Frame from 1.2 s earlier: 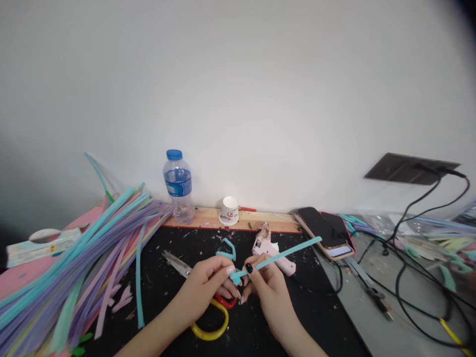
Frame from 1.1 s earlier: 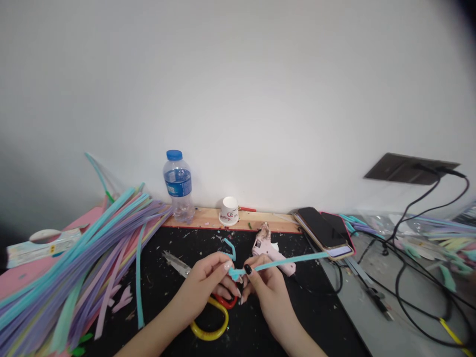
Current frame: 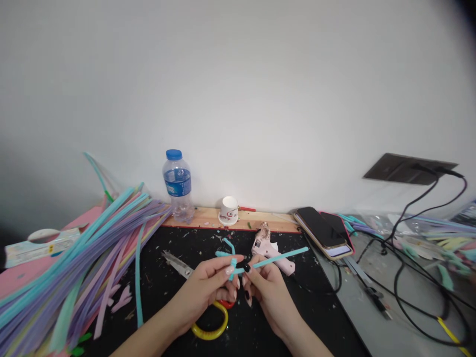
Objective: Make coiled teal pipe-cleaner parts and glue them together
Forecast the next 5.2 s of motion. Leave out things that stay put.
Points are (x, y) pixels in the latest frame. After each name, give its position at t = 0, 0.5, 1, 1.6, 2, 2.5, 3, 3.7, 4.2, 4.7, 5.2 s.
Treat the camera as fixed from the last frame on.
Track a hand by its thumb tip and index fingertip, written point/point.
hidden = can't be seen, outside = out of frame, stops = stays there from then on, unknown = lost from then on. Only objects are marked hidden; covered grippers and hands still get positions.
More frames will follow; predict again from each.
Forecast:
long teal pipe cleaner with coiled end: (262, 264) (262, 264) (273, 273) (279, 284) (263, 289) (279, 291) (277, 297) (273, 282) (277, 284) (266, 271) (275, 282)
left hand: (234, 267)/(241, 262) (238, 272)/(237, 272) (240, 280)/(241, 280) (236, 273)/(239, 290) (237, 270)/(239, 286) (241, 272)/(240, 288) (242, 277)/(236, 277) (240, 276)/(234, 280) (241, 272)/(237, 278) (240, 276)/(236, 281) (240, 284)/(240, 277)
right hand: (245, 265)/(248, 277) (242, 269)/(244, 278) (244, 268)/(247, 279) (241, 271)/(247, 283) (241, 274)/(248, 274) (246, 270)/(248, 288) (245, 276)/(248, 293) (241, 276)/(244, 287) (241, 274)/(246, 286) (240, 276)/(245, 283) (244, 273)/(249, 287)

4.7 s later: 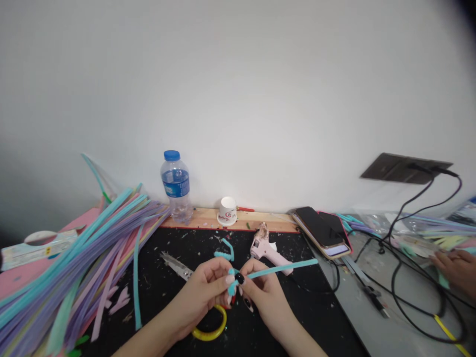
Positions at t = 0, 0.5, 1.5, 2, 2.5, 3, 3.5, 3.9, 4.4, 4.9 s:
long teal pipe cleaner with coiled end: (265, 271) (273, 282) (269, 294) (269, 298) (274, 303) (279, 291) (279, 288) (269, 279) (269, 275) (268, 289)
left hand: (238, 276)/(234, 281) (238, 284)/(238, 277) (228, 285)/(227, 281) (225, 280)/(231, 280) (232, 275)/(241, 277) (238, 272)/(241, 282) (240, 273)/(239, 283) (236, 272)/(233, 288) (238, 271)/(238, 290) (234, 277)/(231, 290)
right hand: (239, 276)/(243, 283) (243, 273)/(247, 287) (240, 281)/(246, 295) (240, 283)/(247, 297) (243, 281)/(244, 293) (247, 271)/(252, 288) (246, 271)/(244, 284) (242, 277)/(245, 288) (248, 270)/(247, 280) (245, 275)/(243, 294)

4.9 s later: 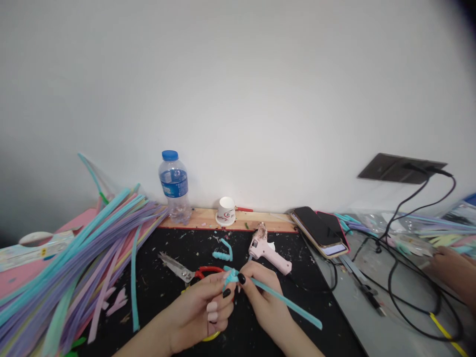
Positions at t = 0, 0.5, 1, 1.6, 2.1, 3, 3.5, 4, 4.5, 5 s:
left hand: (233, 277)/(229, 290) (231, 278)/(236, 270) (238, 279)/(235, 272) (238, 278)/(236, 273) (236, 275)/(235, 285) (228, 279)/(239, 275) (234, 272)/(236, 288) (231, 265)/(236, 282) (236, 270)/(233, 285) (234, 267)/(238, 277)

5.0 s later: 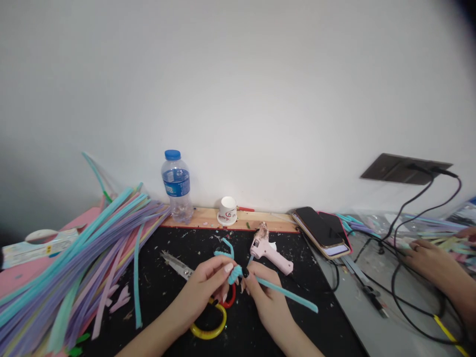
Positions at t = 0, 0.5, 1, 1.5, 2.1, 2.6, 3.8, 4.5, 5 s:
long teal pipe cleaner with coiled end: (266, 284) (265, 280) (264, 276) (263, 275) (265, 290) (214, 232) (234, 237) (235, 236) (232, 233)
pink hot glue gun: (268, 250) (268, 250) (268, 250) (268, 250) (268, 250) (266, 249) (257, 258) stops
left hand: (235, 266)/(239, 276) (239, 273)/(242, 273) (237, 272)/(238, 264) (236, 268)/(240, 265) (234, 277)/(242, 280) (222, 252)/(222, 247) (218, 250)/(218, 244) stops
right hand: (245, 271)/(248, 295) (244, 268)/(247, 292) (245, 267)/(243, 282) (248, 267)/(243, 280) (244, 277)/(244, 296) (269, 260)/(271, 237) (251, 267)/(250, 273) (251, 268)/(252, 275) (252, 266)/(258, 275)

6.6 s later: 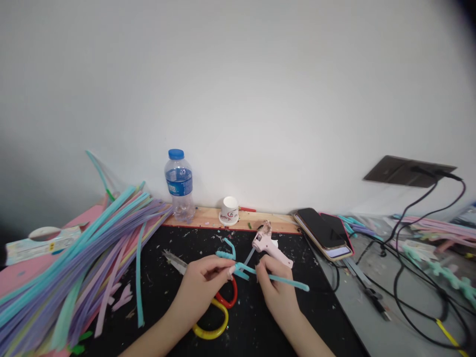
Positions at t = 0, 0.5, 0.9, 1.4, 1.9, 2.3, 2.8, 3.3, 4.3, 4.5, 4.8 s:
long teal pipe cleaner with coiled end: (266, 276) (260, 280) (258, 284) (258, 282) (258, 284) (259, 282) (259, 277) stops
left hand: (234, 268)/(240, 268) (231, 262)/(233, 257) (230, 262)/(231, 256) (228, 266)/(229, 258) (229, 266)/(230, 259) (230, 268)/(230, 260) (229, 266)/(229, 258) (231, 266)/(230, 258) stops
right hand: (258, 262)/(265, 284) (252, 267)/(256, 285) (248, 273)/(251, 287) (249, 272)/(249, 285) (247, 274)/(244, 287) (246, 274)/(240, 287) (244, 269)/(234, 268) (242, 269)/(239, 271) (243, 270)/(247, 280) (242, 270)/(243, 276) (243, 270)/(242, 274)

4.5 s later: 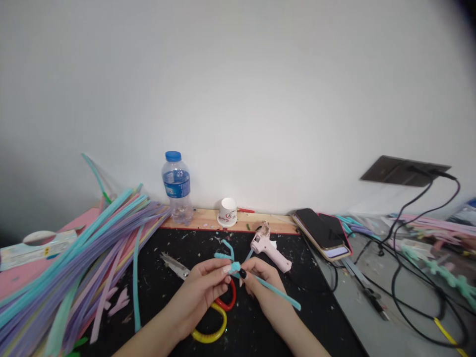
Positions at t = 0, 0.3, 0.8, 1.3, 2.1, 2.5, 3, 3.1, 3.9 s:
left hand: (231, 268)/(231, 261) (231, 269)/(232, 261) (232, 270)/(232, 264) (233, 272)/(233, 267) (233, 271)/(234, 269) (234, 271)/(234, 269) (238, 271)/(237, 265) (238, 272)/(238, 267) (237, 275)/(238, 269)
right hand: (241, 272)/(242, 278) (241, 272)/(241, 276) (242, 274)/(245, 283) (240, 275)/(245, 285) (241, 276)/(245, 286) (241, 276)/(247, 288) (244, 271)/(244, 277) stops

